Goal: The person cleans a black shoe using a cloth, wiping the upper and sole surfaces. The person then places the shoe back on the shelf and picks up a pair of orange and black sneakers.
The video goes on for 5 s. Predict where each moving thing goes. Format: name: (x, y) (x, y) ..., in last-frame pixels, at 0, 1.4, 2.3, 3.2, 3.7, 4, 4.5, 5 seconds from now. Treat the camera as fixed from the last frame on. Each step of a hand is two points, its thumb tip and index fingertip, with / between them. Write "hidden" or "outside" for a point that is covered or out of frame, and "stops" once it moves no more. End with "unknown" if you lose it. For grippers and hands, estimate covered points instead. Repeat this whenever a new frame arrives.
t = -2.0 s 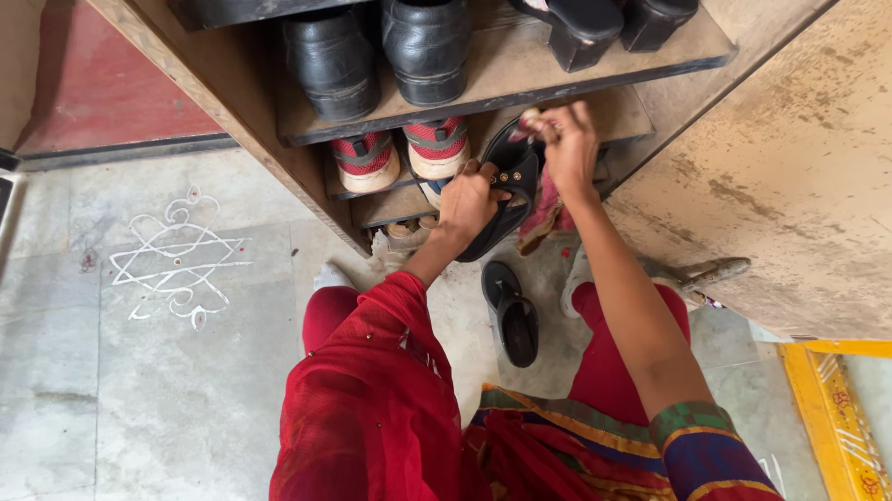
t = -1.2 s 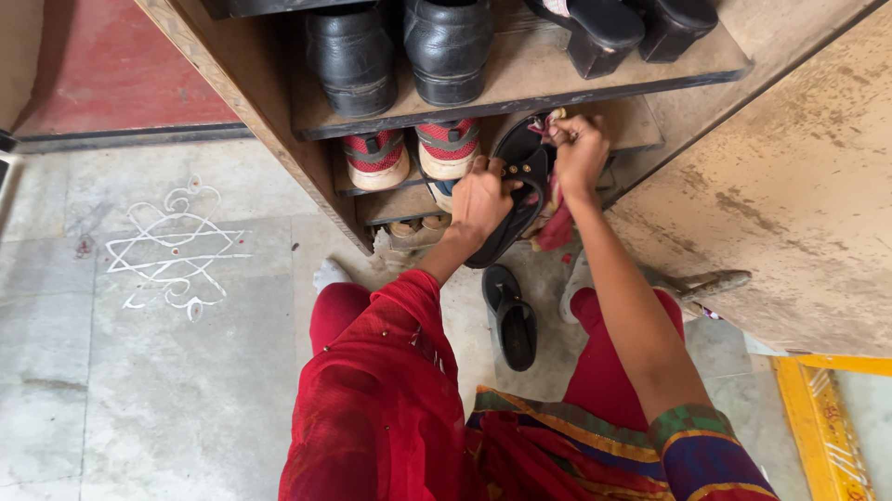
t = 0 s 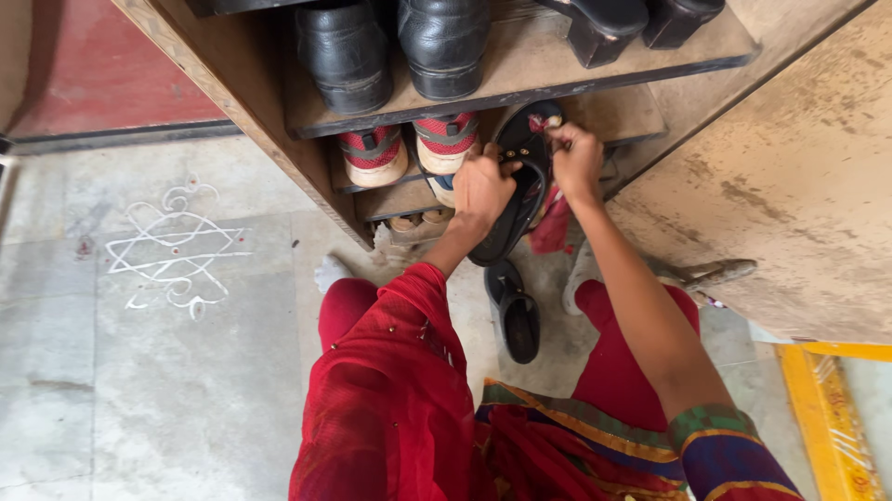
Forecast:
black sandal with studded strap: (517, 181) (523, 165) (525, 154) (532, 163) (525, 165) (537, 154) (534, 136) (522, 148)
red and beige cloth: (552, 218) (553, 205) (527, 230) (550, 299) (547, 237) (537, 232) (554, 204) (541, 185)
left hand: (515, 163)/(498, 156) (522, 143)/(507, 134) (520, 151)/(511, 125) (522, 146)/(508, 135) (525, 148)/(516, 132) (529, 165)/(528, 149) (519, 154)/(512, 143) (506, 148)/(500, 141)
right hand: (554, 136)/(552, 129) (566, 142)/(580, 145) (512, 165)/(517, 150) (550, 231)/(532, 225) (544, 170)/(543, 168) (572, 154)/(564, 156) (592, 136)/(593, 127) (559, 141)/(571, 123)

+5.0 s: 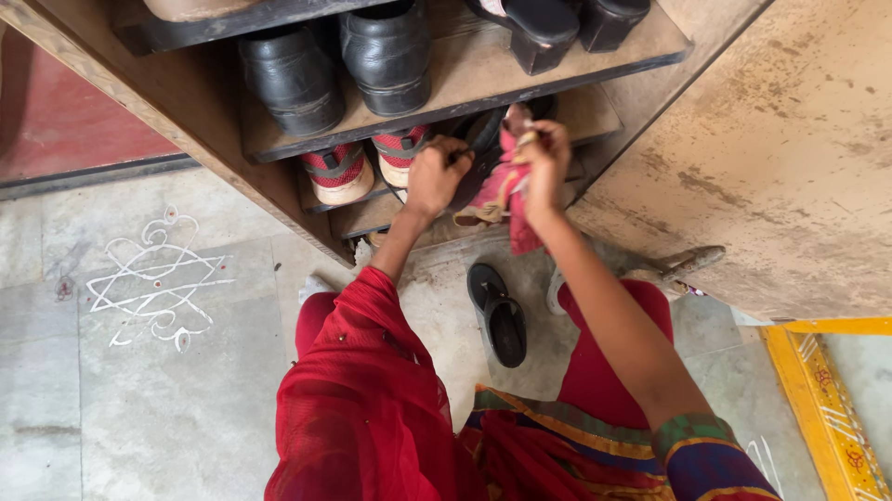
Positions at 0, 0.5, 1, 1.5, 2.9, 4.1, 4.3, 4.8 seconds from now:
red and beige cloth: (509, 188) (492, 207) (490, 214) (470, 248) (489, 257) (500, 218) (482, 239) (485, 244)
left hand: (470, 154)/(465, 148) (467, 151)/(462, 148) (468, 154)/(465, 147) (460, 152)/(460, 146) (462, 152)/(457, 150) (454, 161)/(450, 155) (451, 156)/(446, 154) (446, 156)/(444, 156)
right hand: (521, 144)/(532, 125) (502, 136)/(494, 108) (510, 130)/(510, 105) (482, 182)/(470, 160) (492, 187)/(477, 176) (525, 145)/(516, 118) (486, 179)/(477, 152) (521, 161)/(504, 136)

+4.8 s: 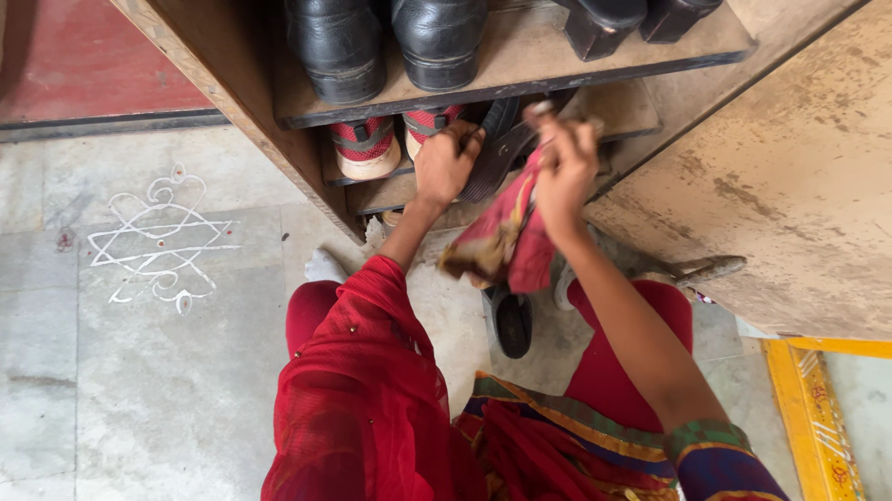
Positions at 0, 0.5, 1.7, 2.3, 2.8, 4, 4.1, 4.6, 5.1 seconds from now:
black sandal with studded strap: (509, 142) (504, 139) (497, 150) (512, 138) (512, 129) (511, 138) (517, 135) (529, 136) (529, 133)
red and beige cloth: (509, 230) (497, 238) (494, 234) (476, 255) (480, 220) (521, 207) (538, 195) (543, 200) (530, 218)
left hand: (481, 132)/(477, 132) (466, 131)/(462, 130) (476, 140)/(474, 137) (476, 145)/(471, 139) (475, 151)/(477, 129) (482, 157)/(480, 118) (485, 154)/(483, 116) (517, 157)/(516, 130) (517, 150)/(507, 133)
right hand: (557, 147)/(545, 118) (502, 193)/(486, 171) (533, 153)/(520, 135) (479, 198)/(467, 184) (491, 160)/(485, 149) (548, 125)/(550, 119) (567, 115)/(569, 107) (576, 116)/(578, 115) (543, 154)/(544, 144)

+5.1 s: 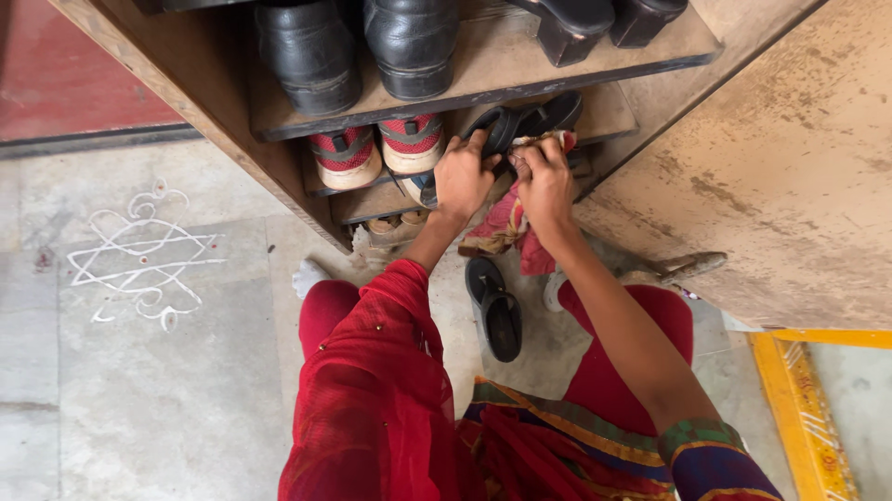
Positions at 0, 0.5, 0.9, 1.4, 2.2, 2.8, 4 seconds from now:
black sandal with studded strap: (507, 139) (514, 155) (509, 156) (511, 168) (523, 171) (518, 165) (487, 160)
red and beige cloth: (511, 223) (557, 208) (552, 231) (551, 220) (586, 219) (546, 248) (516, 240)
left hand: (496, 157)/(486, 140) (515, 181)/(518, 162) (506, 191)/(519, 173) (516, 210)/(522, 185) (549, 195)/(549, 192) (515, 182)/(519, 165) (499, 142)/(489, 123)
right hand: (522, 159)/(522, 150) (582, 141)/(579, 137) (574, 152)/(573, 147) (547, 151)/(554, 145) (591, 140)/(597, 135) (551, 166)/(550, 156) (548, 156)/(549, 155)

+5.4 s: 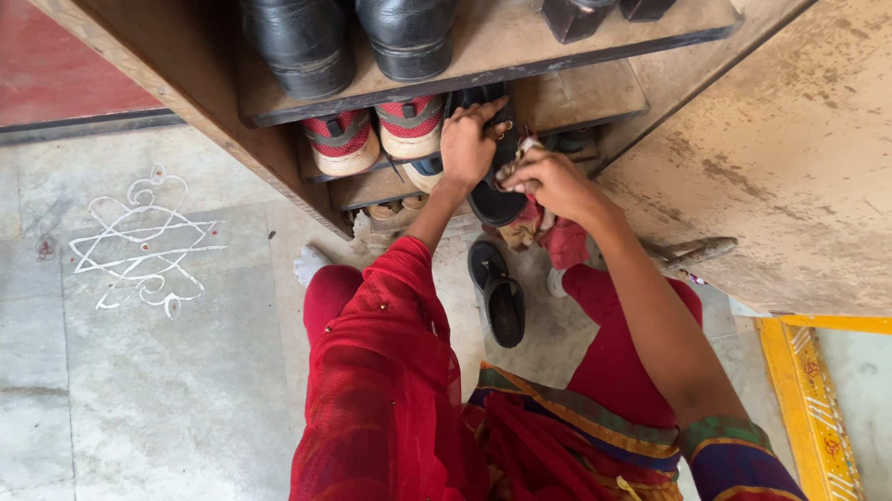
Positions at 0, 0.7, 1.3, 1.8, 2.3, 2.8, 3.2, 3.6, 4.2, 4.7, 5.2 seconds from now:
black sandal with studded strap: (493, 150) (494, 149) (494, 150) (497, 154) (496, 147) (494, 150) (508, 145) (509, 131) (505, 134) (507, 128) (514, 129)
red and beige cloth: (546, 227) (548, 249) (524, 237) (530, 242) (513, 228) (521, 247) (544, 200) (521, 212) (513, 195) (495, 234) (495, 216)
left hand: (501, 126)/(504, 96) (506, 126)/(508, 94) (506, 127)/(507, 94) (505, 127)/(508, 100) (500, 125)/(509, 101) (499, 125)/(504, 107) (497, 126)/(511, 106) (500, 113)/(493, 89) (487, 123)/(504, 90) (493, 140)/(500, 96) (480, 129)/(499, 99)
right hand: (525, 185)/(504, 180) (525, 202)/(512, 194) (504, 209)/(485, 202) (538, 217)/(518, 220) (491, 210)/(480, 206) (501, 220)/(488, 220) (544, 147)/(544, 136) (520, 145)/(523, 134) (533, 114)/(541, 106) (507, 172)/(504, 156) (503, 188)/(490, 178)

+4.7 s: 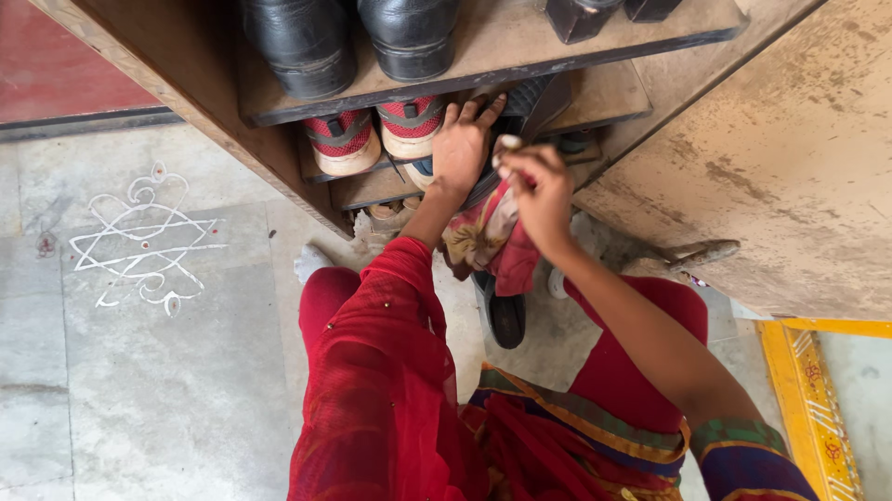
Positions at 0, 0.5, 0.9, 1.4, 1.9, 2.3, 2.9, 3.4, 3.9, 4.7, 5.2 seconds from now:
black sandal with studded strap: (509, 128) (515, 129) (511, 135) (509, 136) (515, 135) (513, 140) (545, 127) (567, 122) (530, 118) (479, 119) (473, 119)
red and beige cloth: (495, 234) (496, 215) (538, 188) (520, 207) (538, 179) (525, 199) (581, 209) (613, 230) (509, 232) (518, 189) (481, 215)
left hand: (494, 140)/(502, 96) (481, 129)/(501, 99) (479, 132)/(502, 97) (482, 132)/(503, 98) (482, 134)/(504, 98) (485, 132)/(505, 98) (513, 150)/(528, 119) (532, 134)/(557, 121) (502, 137)/(518, 103) (451, 121)/(449, 138) (443, 122)/(443, 132)
right hand: (508, 172)/(505, 156) (504, 188)/(491, 178) (563, 111)/(555, 94) (540, 138)/(528, 114) (565, 74)/(566, 66) (543, 122)/(541, 108) (609, 140)/(619, 102) (635, 179)/(626, 159) (544, 180)/(545, 162) (536, 116)/(540, 108) (500, 162)/(503, 153)

